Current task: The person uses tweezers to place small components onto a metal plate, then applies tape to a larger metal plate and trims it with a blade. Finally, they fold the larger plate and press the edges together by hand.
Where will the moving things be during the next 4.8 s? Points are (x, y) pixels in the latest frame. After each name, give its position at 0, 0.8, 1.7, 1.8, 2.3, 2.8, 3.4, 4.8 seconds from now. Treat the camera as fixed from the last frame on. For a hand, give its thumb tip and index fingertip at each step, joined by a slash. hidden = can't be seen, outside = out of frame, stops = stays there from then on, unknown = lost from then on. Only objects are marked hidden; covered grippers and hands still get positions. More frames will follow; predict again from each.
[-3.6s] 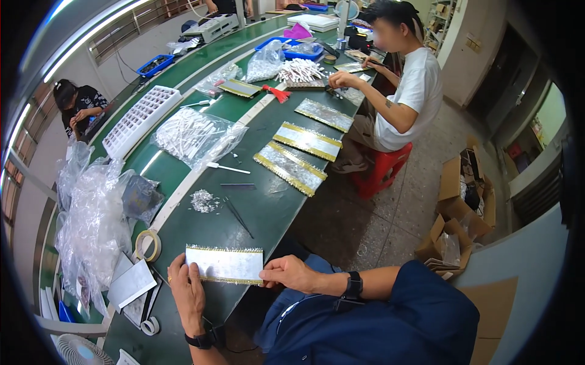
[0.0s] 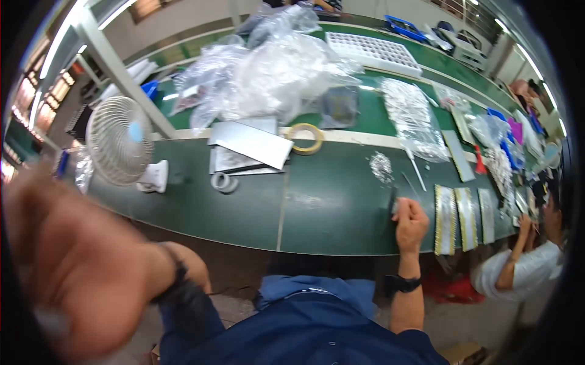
shiny metal plate with white taped edge: (250, 144) (267, 139) (314, 206) stops
stack of tarnished metal plates: (239, 162) (239, 162) (239, 162) (239, 162) (265, 147) (261, 144) (314, 147) (255, 143)
right hand: (414, 207)/(409, 209) (402, 197)/(398, 200) (404, 202)/(399, 204) stops

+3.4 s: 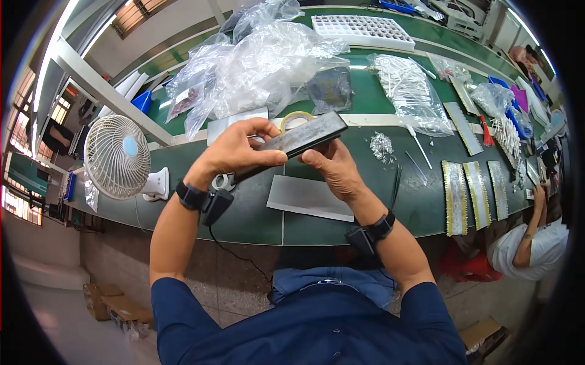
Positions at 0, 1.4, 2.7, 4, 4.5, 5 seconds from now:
shiny metal plate with white taped edge: (311, 198) (313, 199) (323, 225) (323, 218) (322, 215) (321, 213)
plain shiny metal plate: hidden (339, 154) (319, 195) (322, 180) stops
stack of tarnished metal plates: (297, 140) (243, 142) stops
left hand: (278, 161)/(278, 140) (285, 209)/(278, 188) (295, 239)/(283, 210) (281, 204)/(267, 186) (290, 223)/(276, 198) (287, 219)/(273, 193)
right hand: (300, 154)/(305, 127) (346, 167)/(364, 130) (354, 226)/(363, 201) (362, 195)/(370, 191) (362, 211)/(373, 196) (360, 209)/(370, 192)

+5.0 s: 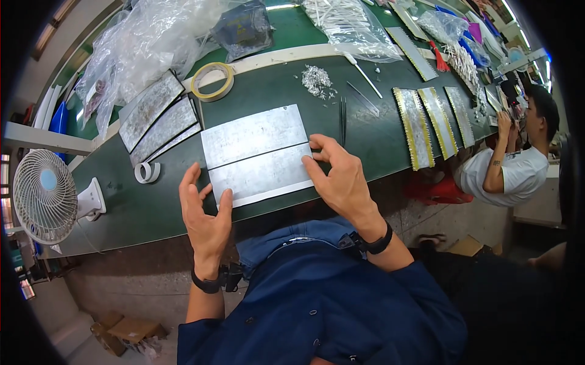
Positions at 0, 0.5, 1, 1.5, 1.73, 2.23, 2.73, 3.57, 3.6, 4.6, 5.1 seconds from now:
yellow-sided roll of white tape: (212, 81) (212, 81) (212, 81) (212, 82) (218, 83) (274, 154) (274, 159) (286, 172) (285, 171) (289, 187) (289, 190)
left hand: (226, 192)/(201, 168) (262, 205)/(245, 195) (269, 203)/(254, 196) (270, 197)/(255, 185) (268, 196)/(257, 177) (248, 162)/(241, 134) (269, 170)/(266, 148) (270, 185)/(252, 198) (270, 186)/(254, 198) (275, 198)/(252, 213) (278, 200)/(256, 214)
right hand: (306, 160)/(313, 137) (286, 146)/(278, 122) (272, 133)/(264, 115) (223, 96)/(218, 80) (233, 98)/(233, 90) (316, 158)/(286, 146) (290, 169)/(287, 132) (308, 185)/(290, 162) (311, 184)/(293, 160) (311, 186)/(295, 178) (310, 186)/(294, 181)

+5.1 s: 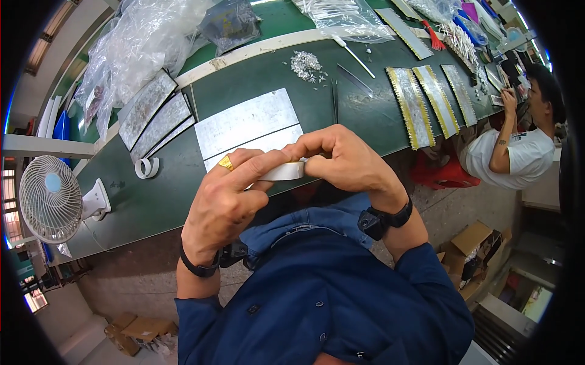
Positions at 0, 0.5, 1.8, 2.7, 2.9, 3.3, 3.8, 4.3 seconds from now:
yellow-sided roll of white tape: (279, 172) (277, 168) (276, 138) (255, 116) (249, 94) (229, 91) (227, 94) (236, 91)
left hand: (271, 183)/(247, 198) (269, 182)/(250, 194) (245, 164)/(230, 183) (194, 148)/(197, 150) (183, 133)/(186, 134) (173, 125)/(176, 127) (174, 127)/(176, 129) (175, 132)/(178, 133)
right hand: (303, 168)/(288, 164) (303, 167)/(288, 165) (284, 176)/(280, 158) (236, 128)/(268, 105) (230, 110)/(256, 91) (212, 100)/(234, 89) (208, 97)/(231, 90) (217, 102)/(244, 89)

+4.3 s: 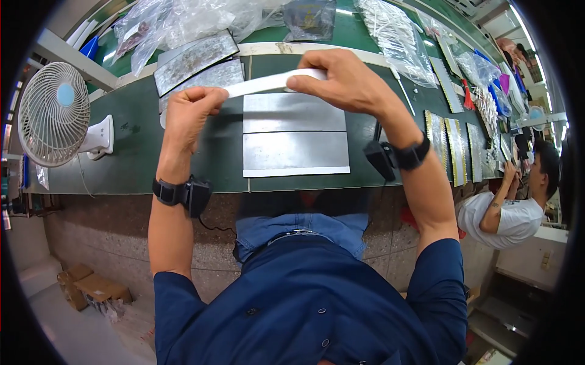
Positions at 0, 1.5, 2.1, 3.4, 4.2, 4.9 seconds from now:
left hand: (225, 94)/(226, 97) (240, 129)/(231, 137) (240, 129)/(230, 137) (243, 131)/(231, 132) (269, 160)/(254, 151) (281, 159)/(272, 115)
right hand: (290, 82)/(313, 82) (297, 115)/(314, 110) (306, 116)/(311, 110) (297, 117)/(314, 111) (298, 117)/(314, 112) (294, 113)/(313, 110)

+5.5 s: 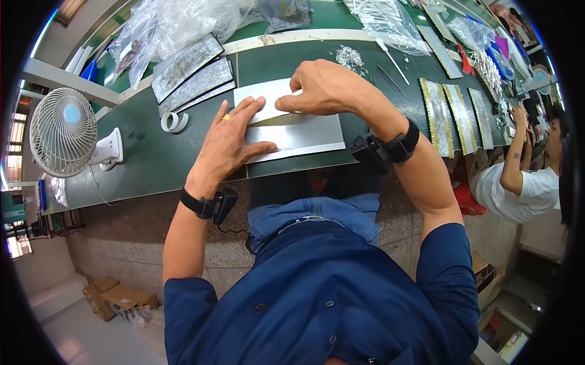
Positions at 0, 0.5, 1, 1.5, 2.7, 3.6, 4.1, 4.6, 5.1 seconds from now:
yellow-sided roll of white tape: (306, 100) (316, 97) (341, 102) (363, 101) (357, 108) hidden hidden hidden hidden
right hand: (282, 101)/(312, 98) (293, 102)/(324, 104) (321, 97)/(363, 101) (346, 95)/(386, 98) (345, 100)/(368, 94) (344, 104)/(363, 97) stops

